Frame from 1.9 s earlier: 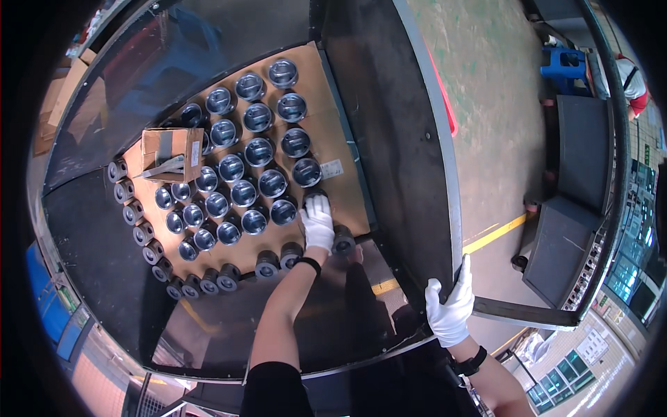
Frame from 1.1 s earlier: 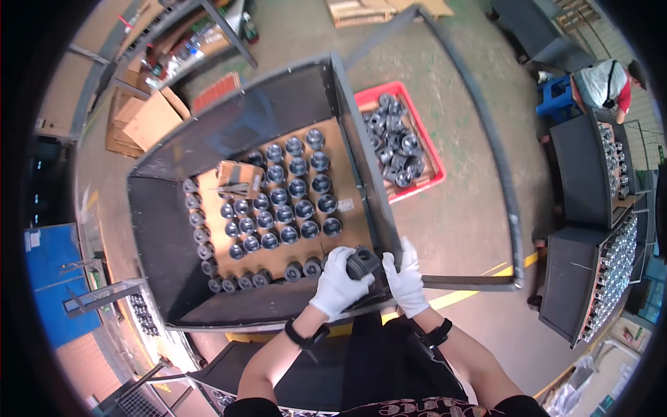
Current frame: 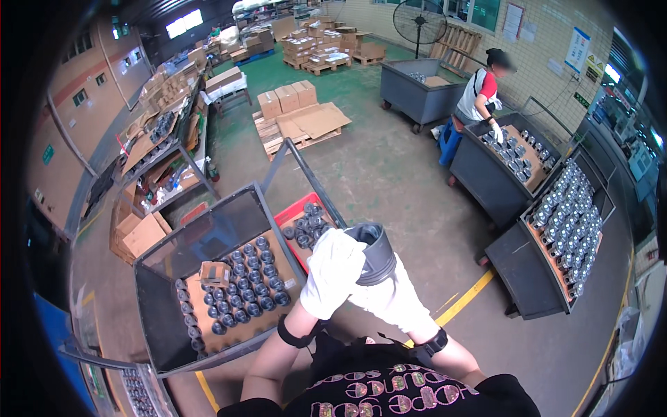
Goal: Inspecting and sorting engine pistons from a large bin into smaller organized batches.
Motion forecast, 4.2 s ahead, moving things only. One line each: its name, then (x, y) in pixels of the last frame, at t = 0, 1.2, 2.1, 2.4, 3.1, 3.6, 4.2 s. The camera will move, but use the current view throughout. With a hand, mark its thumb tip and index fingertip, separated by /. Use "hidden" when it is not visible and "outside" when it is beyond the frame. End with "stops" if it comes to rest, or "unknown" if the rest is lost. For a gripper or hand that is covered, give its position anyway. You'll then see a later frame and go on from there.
dark metal piston: (369, 253) (347, 265) (252, 267) (244, 257) (291, 310) (296, 294) (296, 294)
left hand: (350, 256)/(354, 242) (328, 266)/(345, 240) (283, 290)/(246, 261) (269, 282)/(244, 255) (300, 319)/(293, 310) (304, 303)/(299, 293) (295, 330)/(287, 325)
right hand: (379, 267)/(357, 253) (336, 292)/(384, 246) (271, 271)/(265, 251) (262, 257)/(266, 245) (313, 294)/(317, 278) stops

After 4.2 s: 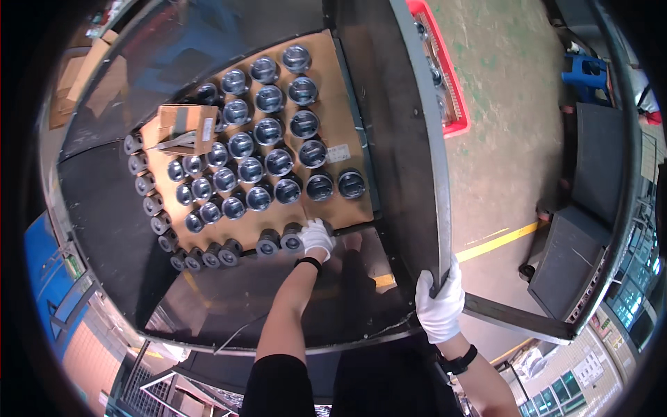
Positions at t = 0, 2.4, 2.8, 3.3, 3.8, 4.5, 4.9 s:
dark metal piston: (320, 231) hidden outside (330, 292) (349, 148) stops
dark metal piston: (292, 239) (292, 239) (292, 239) hidden hidden (294, 234) (344, 260)

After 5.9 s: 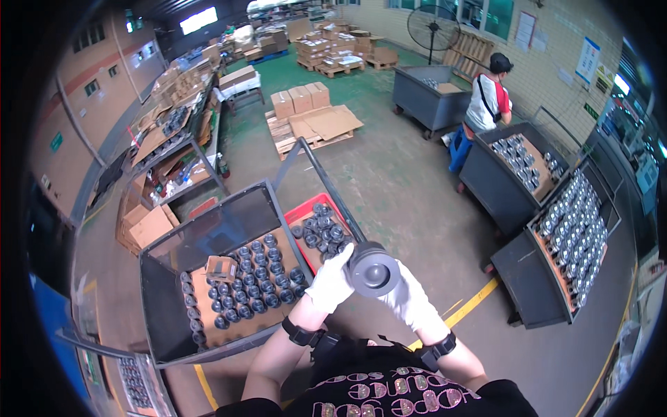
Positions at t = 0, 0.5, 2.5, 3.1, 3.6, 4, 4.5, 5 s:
dark metal piston: (372, 270) (368, 257) (256, 244) (275, 245) (249, 272) (276, 256) (294, 261) (292, 262)
left hand: (355, 261)/(361, 255) (340, 255)/(347, 241) (263, 256)/(254, 231) (283, 268)/(263, 232) (260, 289)/(250, 268) (284, 265)/(280, 253) (294, 276)/(295, 268) (274, 345)/(261, 340)
right hand: (396, 261)/(378, 261) (399, 254)/(358, 253) (277, 246)/(266, 250) (275, 252)/(271, 243) (286, 273)/(292, 267) (307, 275)/(318, 261) (310, 273)/(317, 261) (314, 271)/(321, 261)

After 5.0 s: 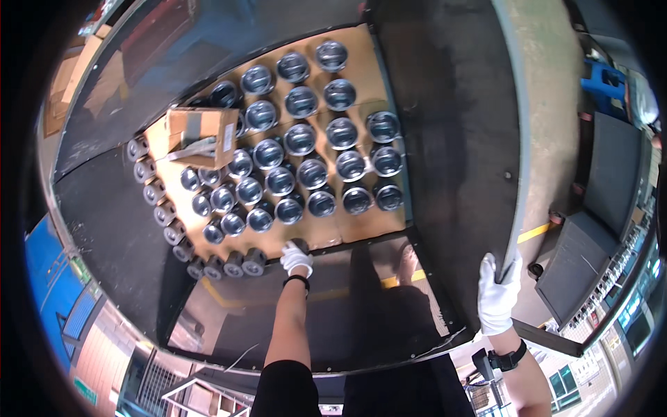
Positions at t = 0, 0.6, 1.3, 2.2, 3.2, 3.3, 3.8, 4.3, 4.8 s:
dark metal piston: (298, 248) (454, 371) outside outside outside outside (549, 415) (477, 390) (403, 310)
left hand: (312, 257)/(288, 241) (451, 389)/(440, 364) outside/(551, 416) unknown
right hand: (487, 257)/(509, 243) (484, 330)/(472, 324) (564, 416)/(557, 416) unknown

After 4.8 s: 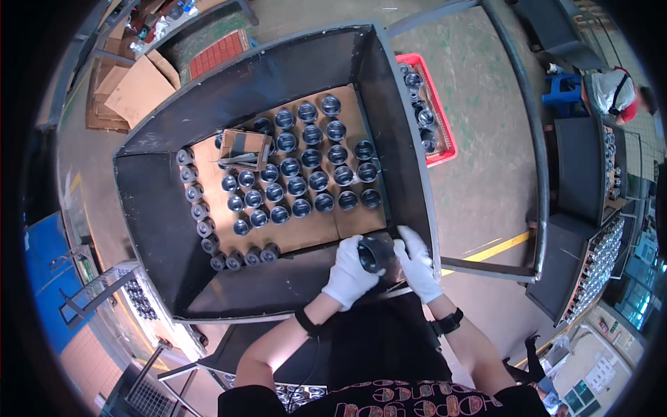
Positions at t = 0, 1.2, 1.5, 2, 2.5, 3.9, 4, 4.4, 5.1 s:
dark metal piston: (376, 253) (370, 222) stops
dark metal piston: (270, 253) (269, 249) (285, 244) (442, 316) (520, 359) (541, 376) (536, 374) (486, 377) (459, 386)
left hand: (379, 268)/(359, 236) (279, 263)/(258, 249) (295, 258)/(276, 244) (436, 318)/(427, 285) (506, 339)/(516, 321) (528, 367)/(545, 341) (520, 373)/(541, 371) (466, 367)/(470, 355) (399, 363)/(431, 332)
right hand: (403, 244)/(403, 227) (450, 256)/(468, 244) (439, 253)/(457, 242) (442, 274)/(423, 274) (536, 316)/(525, 311) (543, 371)/(557, 333) (555, 338)/(543, 321) (515, 360)/(520, 321) (486, 386)/(513, 339)

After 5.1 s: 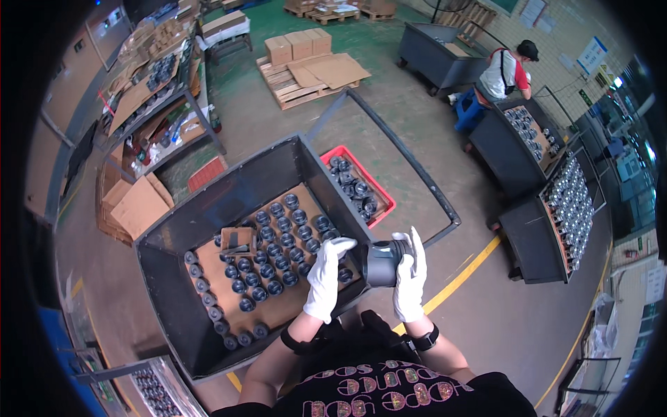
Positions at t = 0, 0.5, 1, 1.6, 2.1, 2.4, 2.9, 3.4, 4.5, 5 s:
dark metal piston: (386, 264) (430, 286) (360, 314) (325, 292) (329, 285) (329, 285) (329, 285) hidden hidden hidden
dark metal piston: (260, 330) (260, 330) (260, 330) (260, 330) (260, 330) (262, 331) (309, 295) (408, 318) (454, 328) (433, 351)
left hand: (330, 250)/(349, 241) (397, 284)/(406, 265) (348, 306)/(354, 293) (327, 286)/(325, 287) (295, 318)/(291, 318) (270, 341)/(255, 335) (320, 310)/(304, 297) (385, 319)/(378, 297) (416, 319)/(416, 296) (402, 327)/(420, 299)
right hand: (404, 255)/(411, 229) (454, 260)/(425, 252) (369, 289)/(356, 286) (373, 279)/(371, 274) (384, 282)/(379, 277) (384, 278)/(379, 275) (359, 280)/(358, 278) (418, 290)/(404, 293) (467, 327)/(445, 305) (403, 362)/(452, 315)

